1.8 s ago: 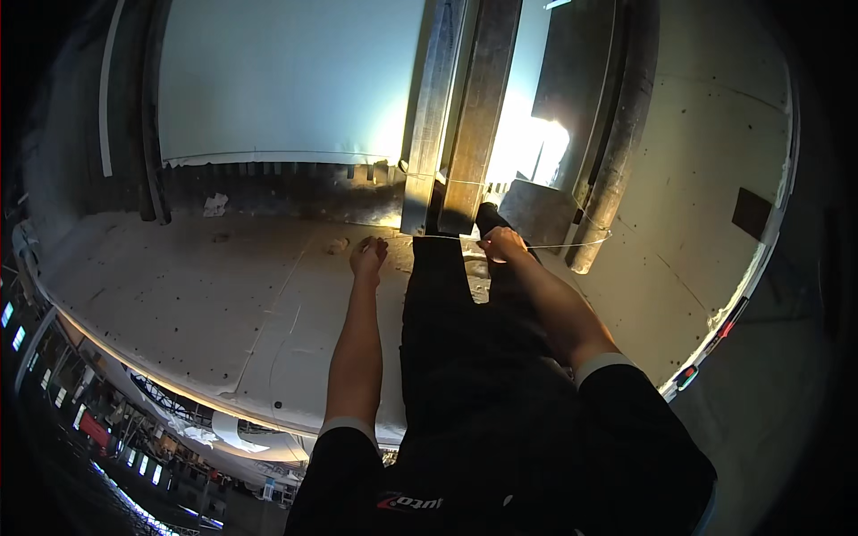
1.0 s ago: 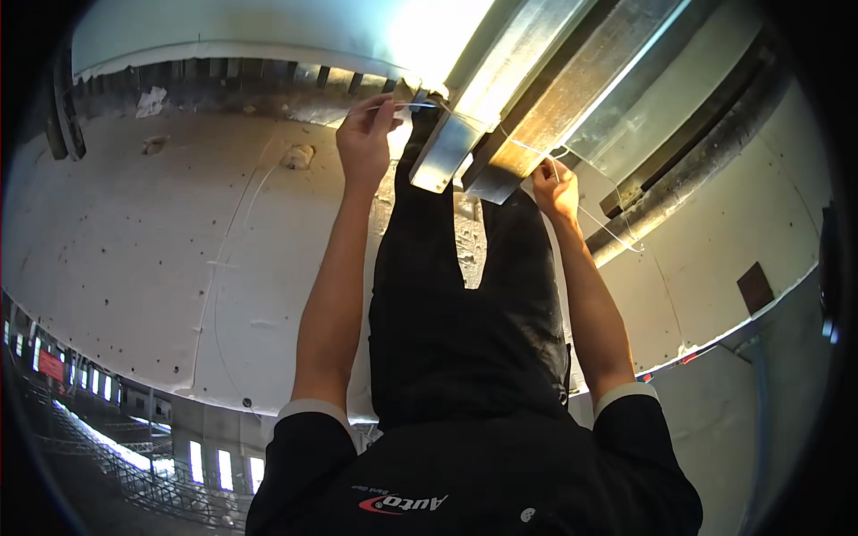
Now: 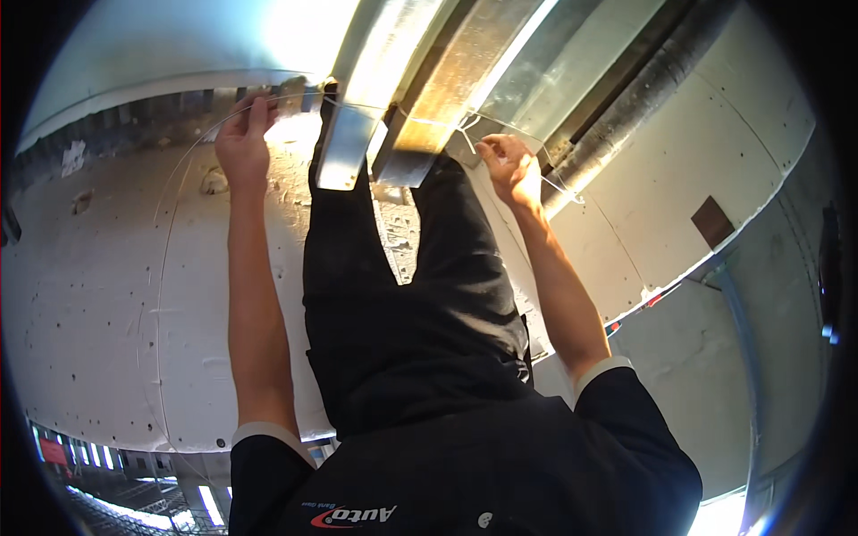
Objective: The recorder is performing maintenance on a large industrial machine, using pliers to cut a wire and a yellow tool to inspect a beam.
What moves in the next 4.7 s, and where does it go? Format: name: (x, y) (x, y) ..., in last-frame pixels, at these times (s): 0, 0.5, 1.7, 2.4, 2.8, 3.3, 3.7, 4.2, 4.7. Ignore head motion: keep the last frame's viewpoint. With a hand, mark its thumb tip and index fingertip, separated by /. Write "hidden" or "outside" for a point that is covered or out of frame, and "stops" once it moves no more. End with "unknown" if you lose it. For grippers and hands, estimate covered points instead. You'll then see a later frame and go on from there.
thin metal tie wire: (409, 119) (402, 120) (397, 115) (383, 115) (373, 113) (407, 120) stops
left hand: (261, 101)/(263, 93) (241, 101)/(243, 94) (214, 115)/(215, 110) (160, 134)/(162, 129) (161, 119)/(163, 117) (184, 116)/(190, 115) stops
right hand: (488, 147)/(491, 143) (516, 159)/(516, 157) (513, 151)/(517, 150) (656, 254)/(649, 253) (656, 306)/(658, 308) (658, 304)/(662, 302) (658, 294)/(653, 298) (652, 305)/(657, 295) (642, 313)/(648, 304)

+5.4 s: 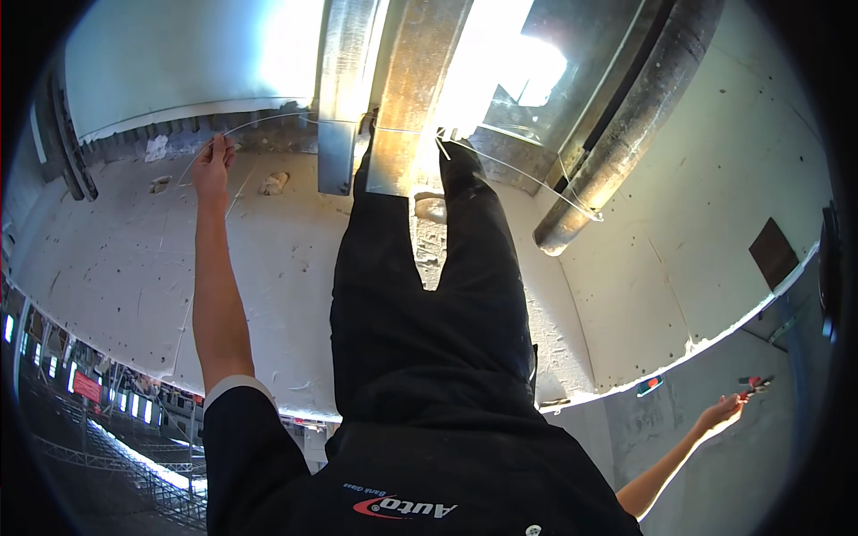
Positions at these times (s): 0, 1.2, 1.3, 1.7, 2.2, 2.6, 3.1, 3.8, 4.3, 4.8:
red-handled pliers: (748, 391) (275, 175) (271, 169) (243, 171) (253, 170) (257, 179) (246, 175) (239, 181) (264, 245) (426, 252)
thin metal tie wire: (395, 130) (341, 116) (342, 115) (334, 118) (333, 119) (357, 127) (378, 128) (371, 129) (371, 130) (379, 132)
long curved length of wire: hidden hidden hidden hidden hidden (190, 261) (332, 229) stops
left hand: (218, 137)/(225, 136) (231, 138)/(240, 135) (231, 138)/(241, 135) (213, 146)/(229, 155) (209, 146)/(226, 155) (224, 166)/(228, 185) (297, 126)/(302, 126) (290, 117)/(294, 118) (285, 120)/(293, 118) (273, 123)/(274, 121)
right hand: (743, 397)/(749, 391) (269, 190)/(274, 198) (264, 187)/(271, 195) (235, 194)/(245, 205) (247, 185)/(257, 185) (253, 201)/(262, 199) (245, 213)/(243, 202) (241, 213)/(240, 205) (263, 251)/(271, 242) (434, 286)/(443, 259)

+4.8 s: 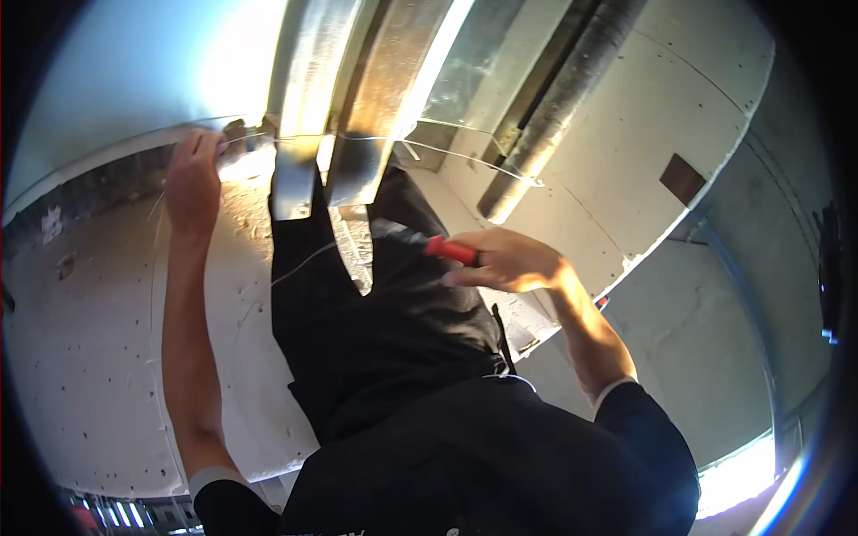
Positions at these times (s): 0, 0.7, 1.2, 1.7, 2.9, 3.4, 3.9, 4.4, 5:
red-handled pliers: (445, 249) (646, 276) (641, 268) stops
thin metal tie wire: (362, 138) (374, 136) (357, 137) (396, 136) (397, 135) (427, 146) (435, 152) (432, 153) (428, 154)
left hand: (220, 143)/(219, 141) (206, 147)/(205, 147) (197, 156)/(193, 156) (197, 159)/(190, 160) (210, 157)/(199, 158) (475, 233)/(462, 233) (492, 141)/(481, 135) (481, 134)/(479, 135) (480, 145)/(478, 147)
right hand: (452, 279)/(443, 251) (640, 274)/(635, 282) (652, 270)/(646, 274) (518, 176)/(526, 167) (520, 162)/(528, 145) (537, 177)/(521, 157) (526, 164)/(510, 152) stops

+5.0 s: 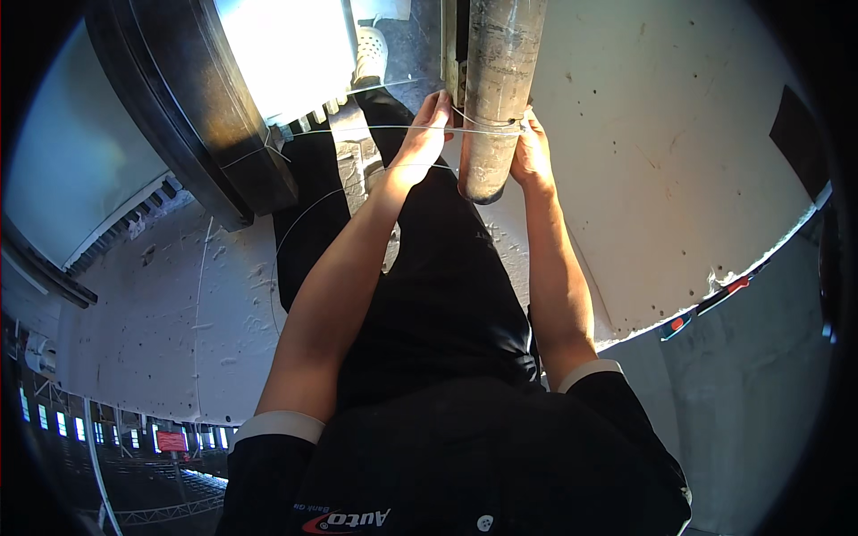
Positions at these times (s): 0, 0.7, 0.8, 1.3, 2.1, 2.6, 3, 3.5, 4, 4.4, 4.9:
thin metal tie wire: (375, 127) (371, 121) (372, 114) (381, 128) (380, 140) (349, 158) (345, 175) (326, 184) (342, 173) (327, 177) (302, 124)
long curved length of wire: (282, 244) (282, 244) (282, 244) (282, 244) (284, 226) (260, 273) (254, 280) (244, 293) (233, 292) (234, 294) (277, 263)
left hand: (443, 97)/(457, 97) (447, 99)/(456, 103) (448, 101)/(457, 102) (458, 100)/(458, 97) (326, 159)/(335, 155) (276, 211)/(282, 199) (257, 224)/(270, 214) (249, 218)/(261, 214) (234, 214)/(244, 210) (243, 217)/(254, 215) (264, 235)/(282, 271)
right hand: (520, 111)/(504, 102) (514, 129)/(527, 129) (508, 127)/(524, 127) (492, 116)/(523, 105) (476, 115)/(508, 86) (499, 114)/(513, 91) (490, 114)/(508, 86) (485, 110)/(502, 85) (470, 120)/(520, 87) (326, 180)/(338, 171) (317, 154)/(321, 152)

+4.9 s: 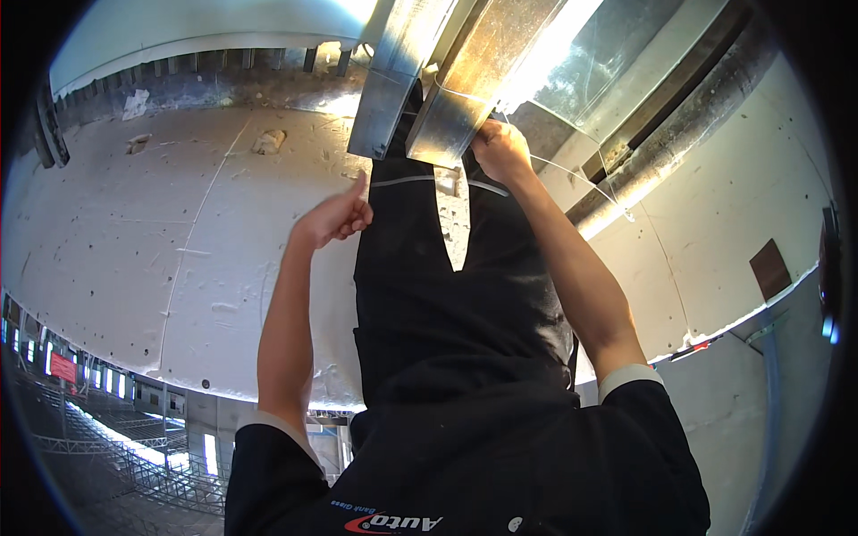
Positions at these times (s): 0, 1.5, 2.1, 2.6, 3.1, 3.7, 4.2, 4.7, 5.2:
left hand: (364, 177)/(363, 223) (340, 79)/(321, 90) (322, 75)/(300, 85) (323, 75)/(296, 83) (321, 77)/(297, 84) (314, 71)/(288, 77) stops
right hand: (473, 134)/(469, 133) (492, 123)/(492, 120) (628, 203)/(658, 201) (617, 190)/(622, 185) (620, 189)/(629, 178) (624, 195)/(629, 183) (622, 186)/(644, 177) (607, 180)/(628, 173) (619, 194)/(638, 185)

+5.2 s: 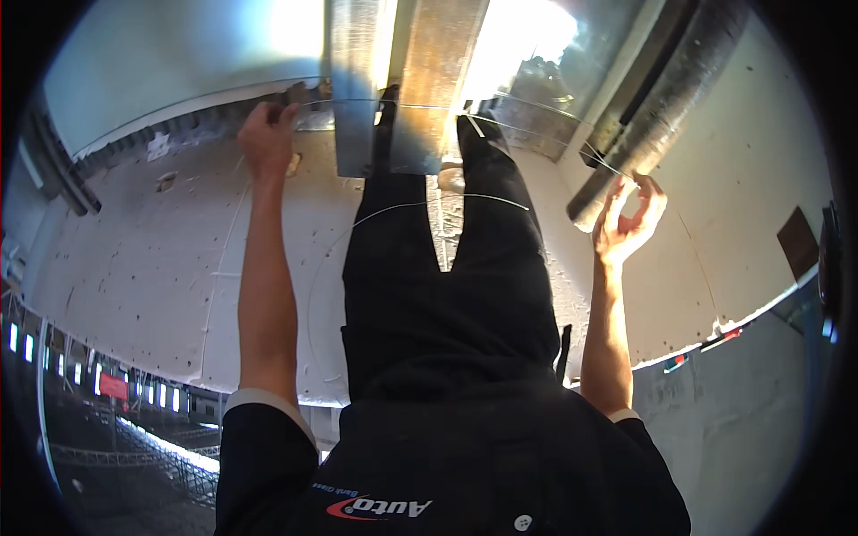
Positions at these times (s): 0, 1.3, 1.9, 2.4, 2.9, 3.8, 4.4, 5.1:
thin metal tie wire: (436, 107) (462, 108) (463, 109) (460, 110) (457, 112) (450, 111) (462, 115) (439, 113)
left hand: (296, 103)/(279, 113) (328, 93)/(335, 96) (330, 89)/(330, 91) (347, 90)/(355, 96) (339, 103)/(356, 116) (340, 109)/(341, 124) (328, 101)/(319, 99) (295, 98)/(293, 109)
right hand: (612, 178)/(633, 165) (493, 118)/(482, 117) (498, 118)/(483, 118) (496, 117)/(481, 118) (494, 118)/(479, 116) (493, 118)/(479, 114) (492, 119)/(477, 123) (505, 130)/(489, 120)

